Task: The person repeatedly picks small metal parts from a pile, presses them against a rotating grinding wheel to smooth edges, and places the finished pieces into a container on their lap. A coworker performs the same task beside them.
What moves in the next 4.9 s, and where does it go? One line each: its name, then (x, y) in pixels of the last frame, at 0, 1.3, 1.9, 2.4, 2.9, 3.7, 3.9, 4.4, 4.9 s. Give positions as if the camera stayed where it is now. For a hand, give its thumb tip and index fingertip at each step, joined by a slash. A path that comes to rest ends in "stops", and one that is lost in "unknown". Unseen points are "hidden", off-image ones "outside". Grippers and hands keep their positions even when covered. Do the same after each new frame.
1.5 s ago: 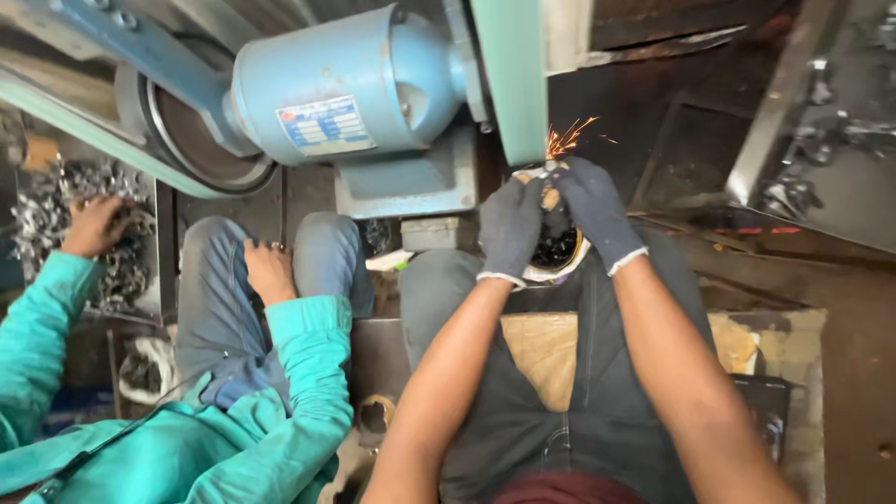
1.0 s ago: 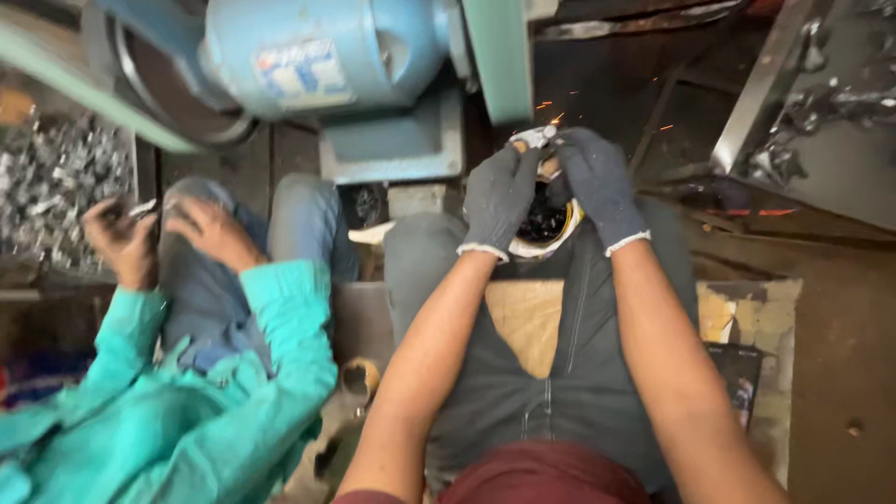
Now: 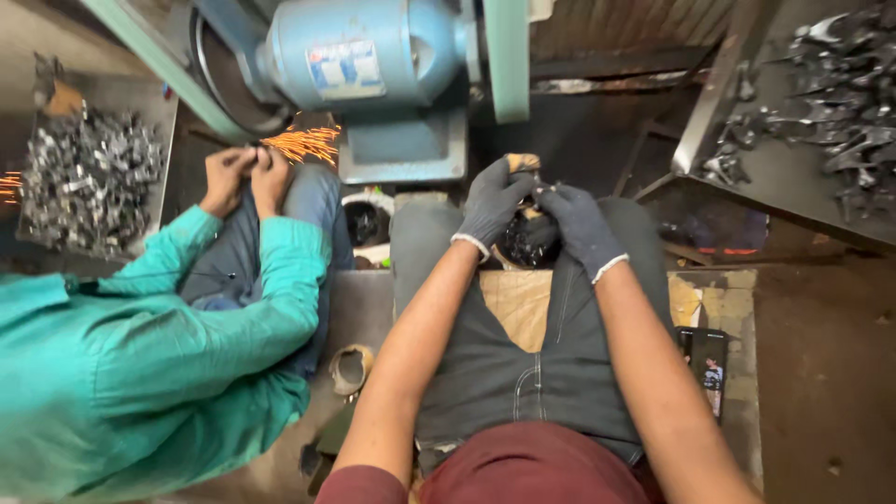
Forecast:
small forked metal part: (539, 188) (526, 145) (517, 171) hidden hidden hidden hidden hidden hidden
small forked metal part: hidden hidden hidden hidden (567, 179) (560, 165) (538, 153) (543, 139) (533, 174)
left hand: (530, 180)/(532, 164) (523, 145)/(518, 162) (527, 174)/(521, 176) (585, 198)/(582, 195) (571, 188)/(581, 176) (551, 172)/(544, 179) (538, 156)/(526, 164) (533, 149)/(525, 162) (533, 172)/(518, 178)
right hand: (539, 195)/(529, 193) (542, 149)/(544, 159) (673, 155)/(703, 141) unknown

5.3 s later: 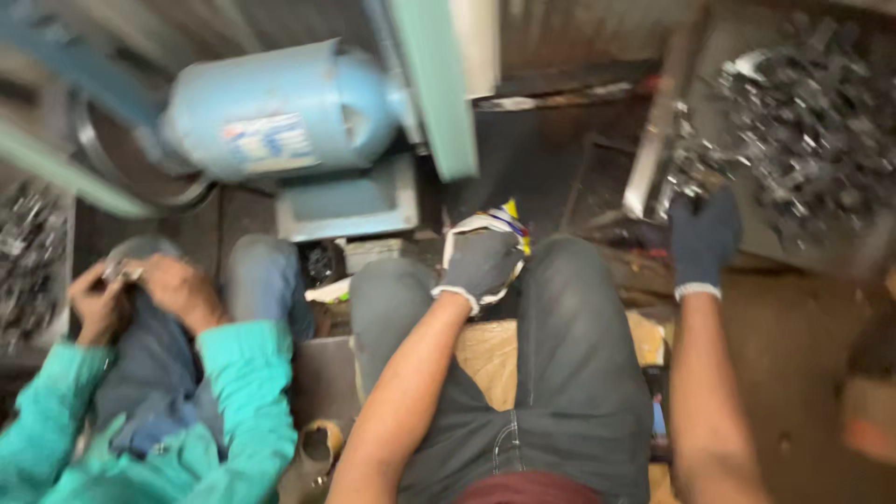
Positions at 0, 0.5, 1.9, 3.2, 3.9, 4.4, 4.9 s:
small forked metal part: (686, 185) (500, 237) (509, 241) (478, 215) hidden hidden hidden
small forked metal part: hidden (673, 207) (673, 207) (673, 207) (663, 188) (514, 253) (514, 256)
left hand: (523, 253)/(509, 252) (496, 242)/(500, 224) (501, 246)/(507, 226) (469, 220)/(454, 230) (520, 248)/(512, 236) (503, 257)/(501, 225) (505, 255)/(503, 219)
right hand: (676, 190)/(694, 182) (506, 248)/(515, 236) (517, 255)/(528, 250) (533, 209)/(544, 194) (662, 189)/(674, 177) (528, 257)/(517, 241) (526, 256)/(522, 238)

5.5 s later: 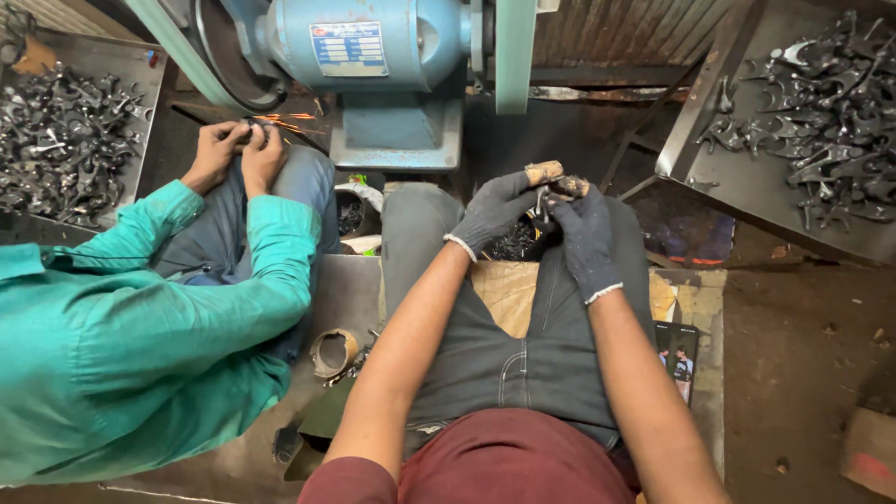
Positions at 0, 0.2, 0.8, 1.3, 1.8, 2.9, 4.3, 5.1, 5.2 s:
small forked metal part: (543, 203) (545, 207) (546, 190) (541, 188) (514, 158) (517, 175) hidden hidden hidden
small forked metal part: hidden hidden hidden hidden hidden hidden (540, 172) (528, 152) (526, 148)
left hand: (540, 196)/(551, 172) (542, 199)/(544, 176) (543, 197)/(545, 191) (533, 190)/(525, 190) (513, 158)/(503, 166) (514, 168)/(496, 182) (527, 174)/(524, 174) (515, 150)/(509, 168) (517, 148)/(510, 164)
right hand: (552, 200)/(560, 183) (554, 204)/(565, 169) (552, 199)/(571, 180) (541, 199)/(552, 193) (530, 170)/(526, 171) (649, 151)/(662, 142) (552, 187)/(551, 187) (538, 162)/(537, 165) (538, 156)/(536, 151)

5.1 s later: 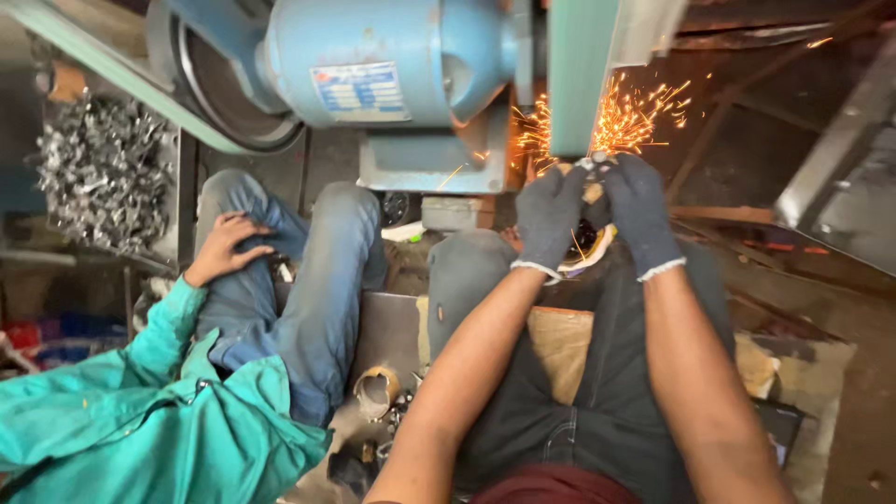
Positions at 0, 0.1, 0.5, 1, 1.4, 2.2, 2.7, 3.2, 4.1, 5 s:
small forked metal part: outside outside outside (894, 185) (620, 228) (590, 195) (580, 166) (583, 187) hidden hidden
small forked metal part: hidden hidden hidden hidden outside outside outside outside (602, 218) (608, 211)
left hand: (577, 170)/(568, 187) (579, 168)/(569, 182) (571, 190)/(556, 195) (644, 242)/(646, 219) (604, 232)/(617, 213) (575, 205)/(583, 193) (568, 173)/(559, 187) (566, 192)/(556, 187) (607, 233)/(613, 216) (597, 222)/(598, 209)
right hand: (606, 173)/(605, 172) (607, 170)/(605, 159) (802, 157)/(832, 145) (844, 188)/(884, 177) (628, 232)/(641, 207) (605, 213)/(617, 207) (597, 173)/(592, 169) (659, 176)/(660, 158) (612, 232)/(625, 196) (612, 226)/(623, 216)

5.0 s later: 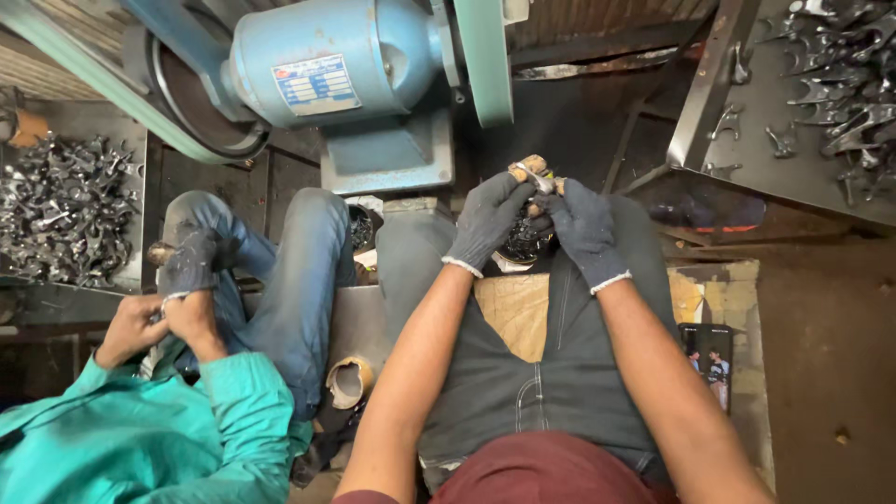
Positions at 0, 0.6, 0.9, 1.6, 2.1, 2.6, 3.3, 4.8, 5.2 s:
small forked metal part: (539, 181) (507, 146) (522, 148) hidden hidden hidden hidden hidden hidden
small forked metal part: (727, 120) (727, 120) (727, 120) (738, 93) (546, 184) (538, 190) (503, 141) hidden hidden
small forked metal part: (780, 141) (780, 141) (780, 141) (780, 141) (780, 141) (780, 141) (780, 141) (553, 187) (548, 182)
left hand: (529, 185)/(530, 178) (505, 152)/(497, 165) (513, 158)/(510, 166) (555, 191)/(546, 190) (528, 192)/(525, 180) (533, 191)/(532, 168) (503, 154)/(496, 164) (552, 193)/(542, 193) (536, 188)/(526, 188)
right hand: (545, 194)/(553, 187) (522, 152)/(522, 153) (535, 152)/(528, 146) (721, 104)/(749, 88) (544, 198)/(544, 173) (542, 199)/(553, 188) (526, 154)/(525, 156) (557, 204)/(577, 179) (557, 193)/(558, 189)

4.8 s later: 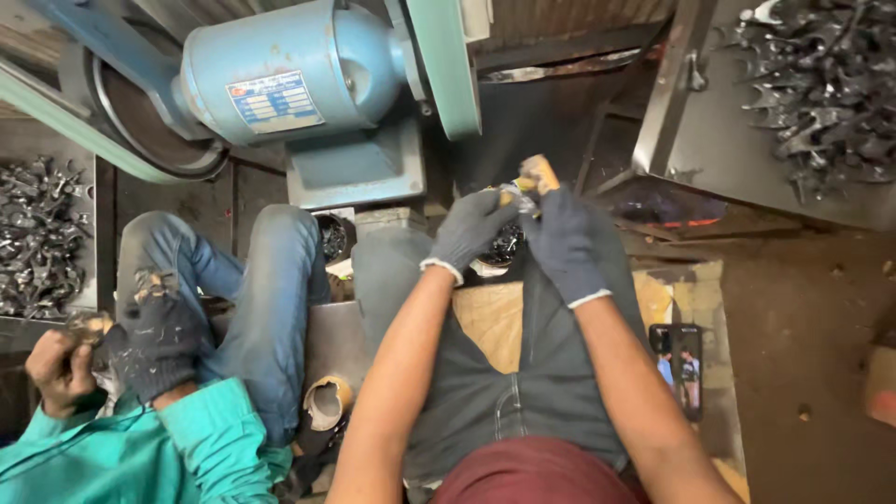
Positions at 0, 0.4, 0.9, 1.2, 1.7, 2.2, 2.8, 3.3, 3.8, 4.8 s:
small forked metal part: (521, 197) (515, 194) (476, 159) (479, 157) (483, 174) hidden hidden hidden hidden hidden
small forked metal part: (696, 73) (696, 73) (696, 73) (696, 73) (696, 73) (672, 118) (521, 208) (492, 179) (480, 158) hidden
left hand: (520, 204)/(511, 202) (504, 199)/(495, 199) (475, 167)/(469, 174) (474, 165)/(471, 177) (469, 178)/(458, 192) (523, 197)/(513, 199) (511, 204)/(519, 199) (485, 188)/(483, 194) (473, 165)/(470, 171) (526, 214)/(519, 214)
right hand: (525, 212)/(544, 188) (525, 204)/(526, 199) (493, 172)/(496, 171) (497, 170)/(495, 167) (551, 146)/(546, 137) (647, 130)/(676, 123) (529, 212)/(537, 185) (513, 194)/(516, 192) (497, 162)/(493, 162) (680, 154)/(695, 132)

